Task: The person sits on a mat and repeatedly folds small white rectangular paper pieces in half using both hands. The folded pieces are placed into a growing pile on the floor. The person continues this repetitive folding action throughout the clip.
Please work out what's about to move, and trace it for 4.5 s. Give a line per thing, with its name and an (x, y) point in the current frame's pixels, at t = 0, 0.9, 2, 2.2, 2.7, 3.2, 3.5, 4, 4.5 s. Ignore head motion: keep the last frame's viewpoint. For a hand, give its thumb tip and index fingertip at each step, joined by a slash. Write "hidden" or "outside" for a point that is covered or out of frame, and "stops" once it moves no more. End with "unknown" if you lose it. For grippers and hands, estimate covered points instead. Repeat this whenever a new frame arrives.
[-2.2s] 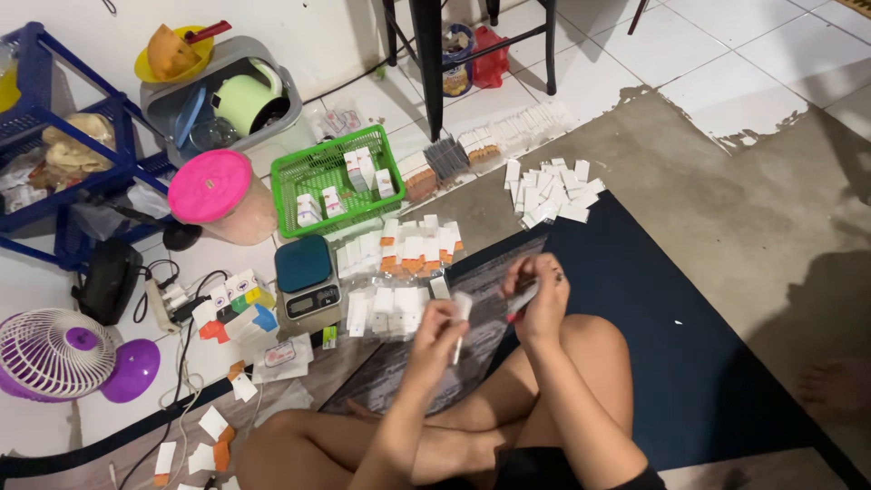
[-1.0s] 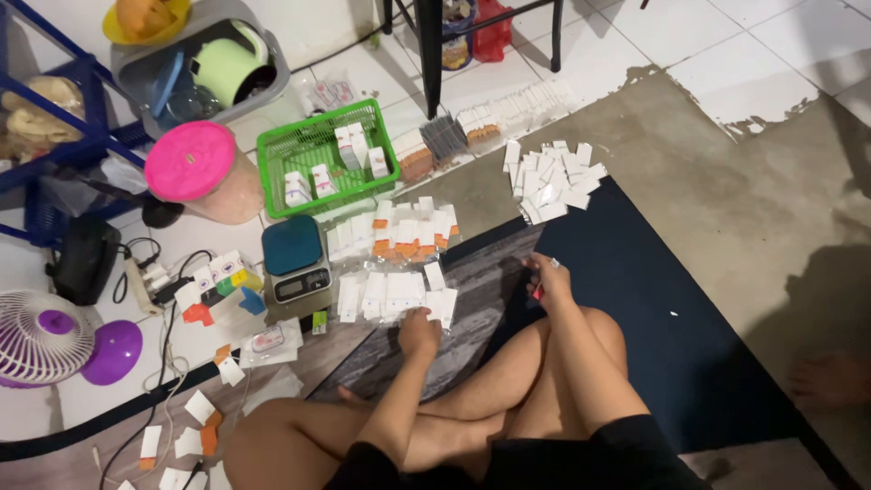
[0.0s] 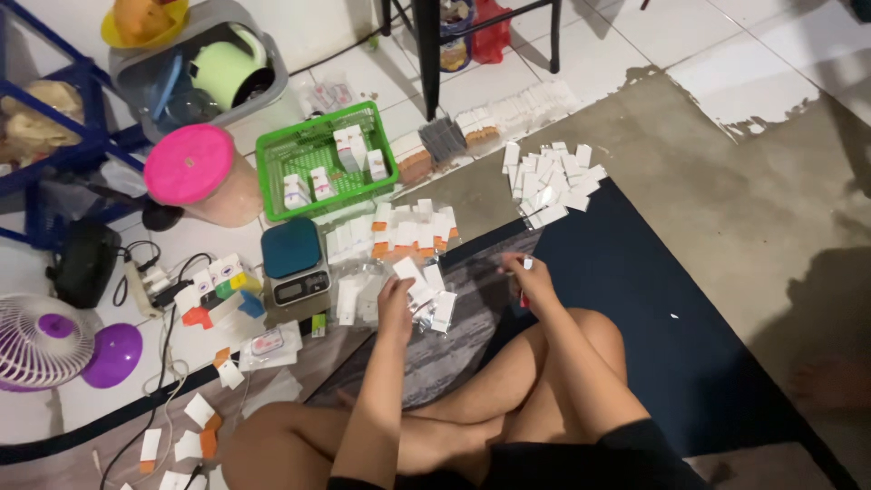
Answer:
small metal and pink stapler: (525, 282) (498, 284) (507, 286) (507, 288) (504, 286) (505, 284) (515, 278) (510, 281) (518, 291)
white paper card in clear sleeve: (414, 280) (434, 283) (450, 285) (449, 293) (440, 293) (446, 291) (451, 295) (448, 295) (452, 317)
left hand: (410, 287)/(404, 284) (446, 275)/(429, 262) (421, 288)/(422, 287) (417, 290)/(418, 292) (423, 293)/(422, 288) (397, 277)/(390, 262) (427, 290)/(425, 286) (427, 291)/(425, 286) (417, 308)/(414, 300)
right hand: (512, 269)/(509, 265) (466, 279)/(465, 281) (473, 279)/(475, 274) (472, 279)/(474, 279) (468, 286)/(464, 279) (469, 281)/(467, 278) (474, 279)/(473, 270) (474, 284)/(472, 278) (481, 299)/(476, 285)

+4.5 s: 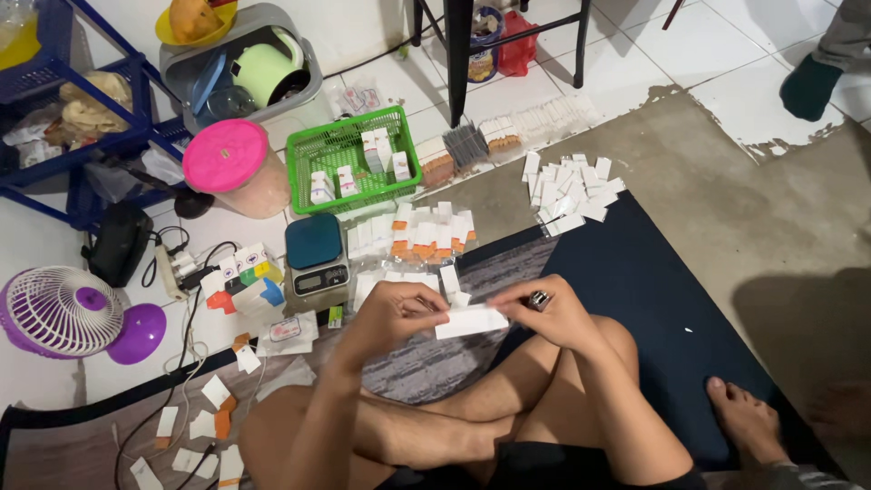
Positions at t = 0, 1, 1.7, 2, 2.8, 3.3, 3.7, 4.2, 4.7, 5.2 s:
small metal and pink stapler: (538, 299) (524, 291) (506, 313) (509, 311) (501, 324) (516, 295) (512, 291) (512, 297) stops
white paper card in clear sleeve: (471, 321) (462, 287) (445, 286) (455, 283) (458, 289) (469, 311) (471, 323) (473, 327) (473, 318) (471, 316)
left hand: (436, 310)/(434, 302) (461, 294)/(453, 294) (479, 286)/(479, 280) (461, 287)/(465, 278) (424, 280)/(424, 276) (460, 296)/(457, 292) (468, 299)/(464, 295) (473, 303)/(471, 309) (482, 305)/(472, 302) (470, 299)/(470, 298)
right hand: (500, 304)/(496, 291) (481, 296)/(488, 276) (473, 306)/(482, 320) (475, 302)/(478, 315) (476, 308)/(473, 322) (488, 295)/(484, 273) (478, 297)/(479, 286) (476, 301)/(482, 299) (479, 289)/(490, 280) (481, 288)/(493, 282)

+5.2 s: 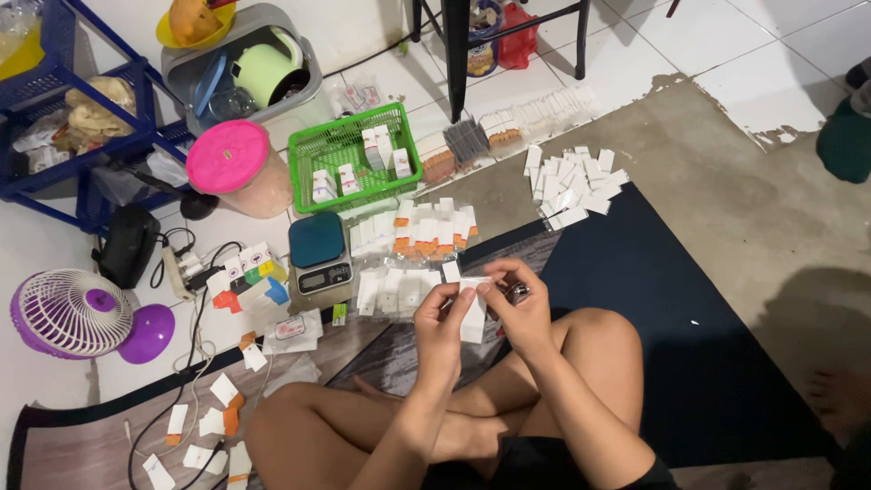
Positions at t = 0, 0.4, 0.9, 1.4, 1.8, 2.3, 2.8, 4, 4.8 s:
small metal and pink stapler: (516, 294) (512, 295) (520, 291) (520, 291) (521, 289) (496, 339) (548, 279) (532, 301) (504, 316)
white paper card in clear sleeve: (472, 310) (477, 312) (473, 308) (482, 313) (460, 318) (458, 310) (527, 236) hidden hidden
white paper card in clear sleeve: hidden hidden hidden hidden hidden hidden (457, 307) (463, 297) (461, 285)
left hand: (472, 294)/(471, 293) (478, 296)/(474, 302) (494, 302)/(488, 304) (502, 309)/(499, 310) (470, 325)/(464, 313) (463, 315)/(448, 313) (450, 291)/(443, 291) (458, 305)/(450, 305) (468, 303)/(456, 276)
right hand: (482, 282)/(494, 276) (483, 268)/(482, 271) (540, 252)/(529, 257) (543, 246)/(530, 253) (540, 258)/(529, 262) (472, 325)/(469, 318) (526, 261)/(530, 259) (525, 272)/(522, 271) (483, 287)/(485, 288)

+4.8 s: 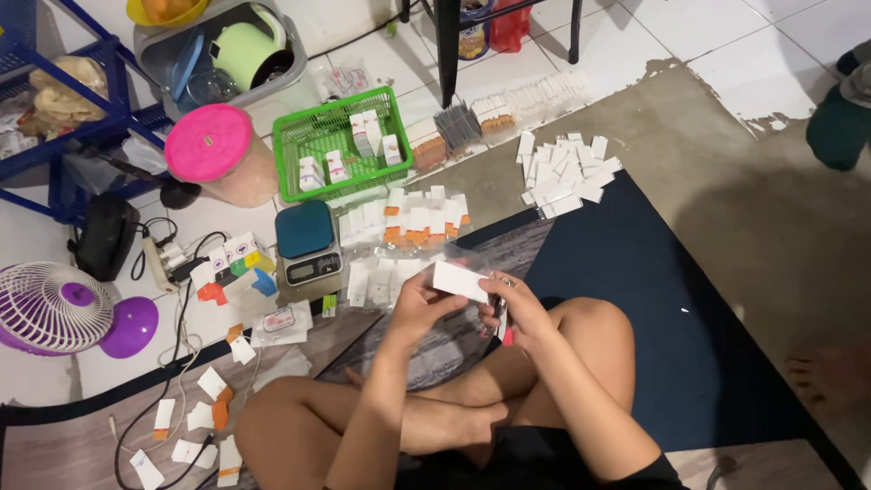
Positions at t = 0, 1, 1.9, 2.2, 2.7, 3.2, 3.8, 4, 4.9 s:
small metal and pink stapler: (505, 313) (520, 285) (517, 285) (517, 284) (521, 285) (524, 289) (525, 283) (525, 285) (548, 292)
white paper card in clear sleeve: (460, 282) (464, 279) (461, 291) (464, 289) (461, 289) (466, 283) (463, 290) (463, 292) (477, 313)
left hand: (468, 301)/(455, 272) (434, 280)/(436, 277) (441, 290)/(438, 285) (444, 287)/(445, 283) (443, 291)/(442, 283) (439, 292)/(438, 287) (449, 289)/(445, 283) (444, 288)/(442, 283) (449, 311)/(451, 308)
right hand: (483, 283)/(485, 285) (491, 272)/(490, 271) (481, 281)/(481, 277) (484, 281)/(485, 276) (480, 282)/(481, 278) (496, 272)/(491, 268) (491, 278)/(489, 271) (495, 280)/(491, 272) (509, 299)/(500, 295)

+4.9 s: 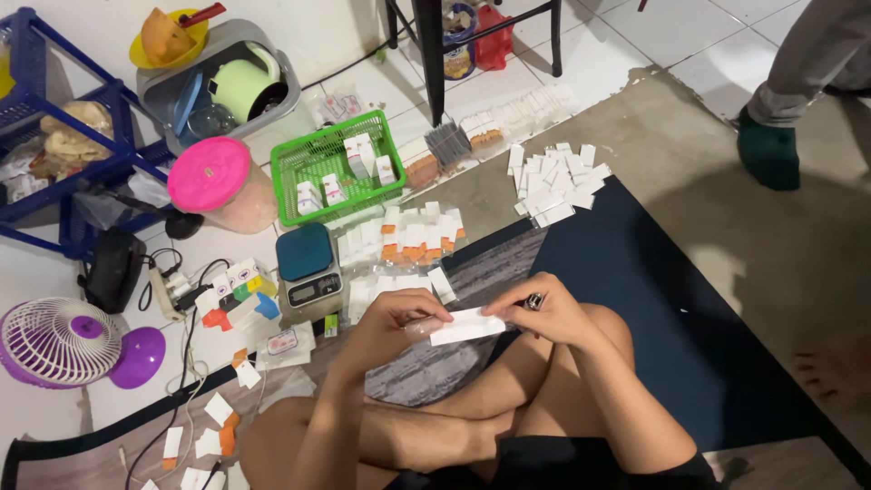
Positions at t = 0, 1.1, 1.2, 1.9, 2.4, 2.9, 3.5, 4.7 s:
small metal and pink stapler: (533, 302) (516, 303) (512, 302) (502, 316) (556, 312) (545, 310) (525, 305) (513, 301)
white paper card in clear sleeve: (467, 327) (457, 294) (456, 292) (449, 291) (430, 293) (487, 327) (481, 351) (459, 329)
left hand: (439, 327)/(441, 323) (456, 298)/(455, 318) (450, 299)/(446, 318) (420, 290)/(420, 290) (402, 285)/(408, 293) (480, 310)/(475, 310) (474, 312)/(471, 313) (459, 308)/(459, 311)
right hand: (496, 312)/(487, 308) (480, 308)/(474, 289) (477, 308)/(471, 293) (467, 310)/(466, 293) (528, 310)/(530, 282) (524, 303)/(512, 292) (483, 311)/(491, 315) (473, 302)/(472, 294)

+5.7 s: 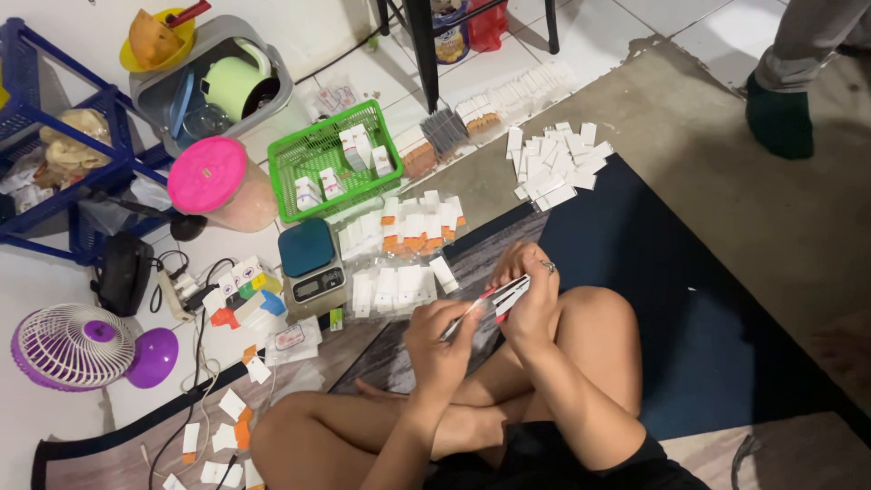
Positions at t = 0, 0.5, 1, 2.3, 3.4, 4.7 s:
small metal and pink stapler: (508, 294) (506, 295) (507, 286) (538, 290) (503, 277) (520, 275)
white paper card in clear sleeve: (463, 317) (466, 319) (485, 308) (503, 173) stops
white paper card in clear sleeve: (444, 274) (444, 274) (444, 274) (441, 275) (444, 271) (461, 287)
left hand: (482, 310)/(475, 310) (492, 309)/(489, 310) (478, 321)/(476, 316) (442, 293)/(434, 285) (439, 269)/(431, 263) (444, 288)/(442, 280)
right hand: (529, 252)/(519, 280) (526, 252)/(520, 281) (530, 247)/(524, 272) (548, 257)/(546, 276) (471, 281)/(475, 276) (486, 280)/(484, 274)

